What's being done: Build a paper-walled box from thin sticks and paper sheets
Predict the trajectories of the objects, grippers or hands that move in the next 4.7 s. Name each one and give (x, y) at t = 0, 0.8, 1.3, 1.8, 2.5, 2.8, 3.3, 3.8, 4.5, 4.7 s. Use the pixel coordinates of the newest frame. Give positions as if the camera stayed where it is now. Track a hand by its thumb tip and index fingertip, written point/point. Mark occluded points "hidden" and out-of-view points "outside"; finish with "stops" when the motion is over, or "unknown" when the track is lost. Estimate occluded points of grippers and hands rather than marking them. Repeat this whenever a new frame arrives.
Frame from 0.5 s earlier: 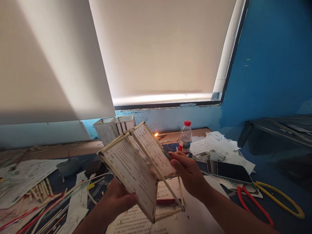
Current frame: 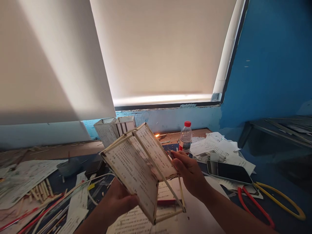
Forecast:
stick-frame box with two paper walls: (144, 170) (153, 178) (156, 180) (153, 177) (149, 174) (145, 171) (147, 173) (152, 176) (155, 178) (155, 179)
small metal snips: (170, 155) hidden hidden (174, 150) hidden hidden hidden hidden hidden hidden
left hand: (138, 197)/(149, 168) (149, 212)/(162, 181) (156, 217)/(168, 181) unknown
right hand: (173, 160)/(169, 169) (175, 159)/(173, 169) (177, 158)/(177, 171) (179, 155)/(172, 159) (173, 160)/(167, 167) (173, 160)/(167, 167) (174, 159)/(170, 168) (174, 159)/(170, 168) (175, 158)/(173, 169) (176, 158)/(173, 168)

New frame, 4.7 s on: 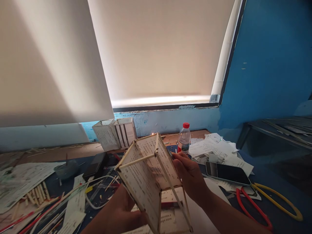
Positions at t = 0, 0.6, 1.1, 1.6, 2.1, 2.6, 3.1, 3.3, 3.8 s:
stick-frame box with two paper walls: (153, 181) (156, 182) (155, 179) (163, 180) (153, 184) (153, 183) (159, 184) stops
left hand: (149, 217)/(162, 178) (153, 223)/(167, 185) (146, 204)/(148, 155) (148, 204)/(147, 159) (134, 198)/(148, 156) (134, 197)/(152, 155) (137, 202)/(149, 156) (136, 203)/(150, 156) (132, 211)/(151, 157)
right hand: (174, 160)/(171, 170) (177, 159)/(175, 172) (183, 149)/(172, 153) (184, 149)/(176, 148) (184, 149)/(176, 151) (183, 152)/(172, 150) (183, 154)/(174, 146) (183, 154)/(173, 147) (183, 154)/(172, 151)

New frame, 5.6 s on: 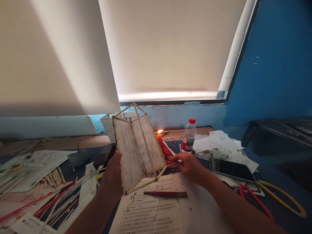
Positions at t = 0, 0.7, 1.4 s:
right hand: (174, 162)/(170, 161) (171, 159)/(170, 163) (172, 160)/(172, 167)

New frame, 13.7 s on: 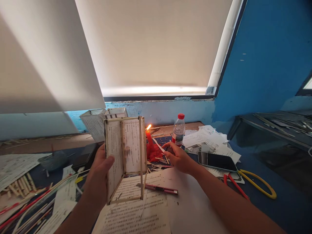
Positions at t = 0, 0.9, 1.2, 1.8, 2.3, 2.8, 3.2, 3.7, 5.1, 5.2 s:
stick-frame box with two paper walls: (126, 157) (121, 152) (119, 151) (117, 148) (118, 148) (118, 149) (119, 149) (119, 149) (122, 149) (122, 148)
right hand: (164, 153)/(163, 151) (164, 152)/(165, 153) (166, 152)/(164, 152) (167, 159)/(162, 156) (169, 156)/(166, 154) (168, 157)/(164, 154) (170, 160)/(167, 160) (166, 157)/(166, 157) (165, 163)/(165, 165) (164, 164)/(165, 165)

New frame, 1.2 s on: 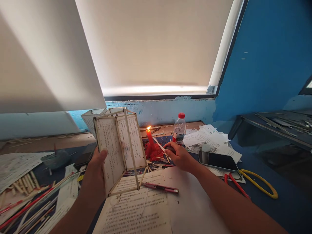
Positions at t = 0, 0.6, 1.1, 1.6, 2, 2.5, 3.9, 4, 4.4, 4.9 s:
right hand: (166, 151)/(164, 151) (168, 158)/(162, 155) (169, 156)/(166, 154) (169, 157)/(164, 153) (170, 159)/(167, 159) (167, 156)/(167, 157) (165, 163)/(165, 165) (165, 163)/(165, 165) (168, 156)/(167, 156) (170, 154)/(163, 153)

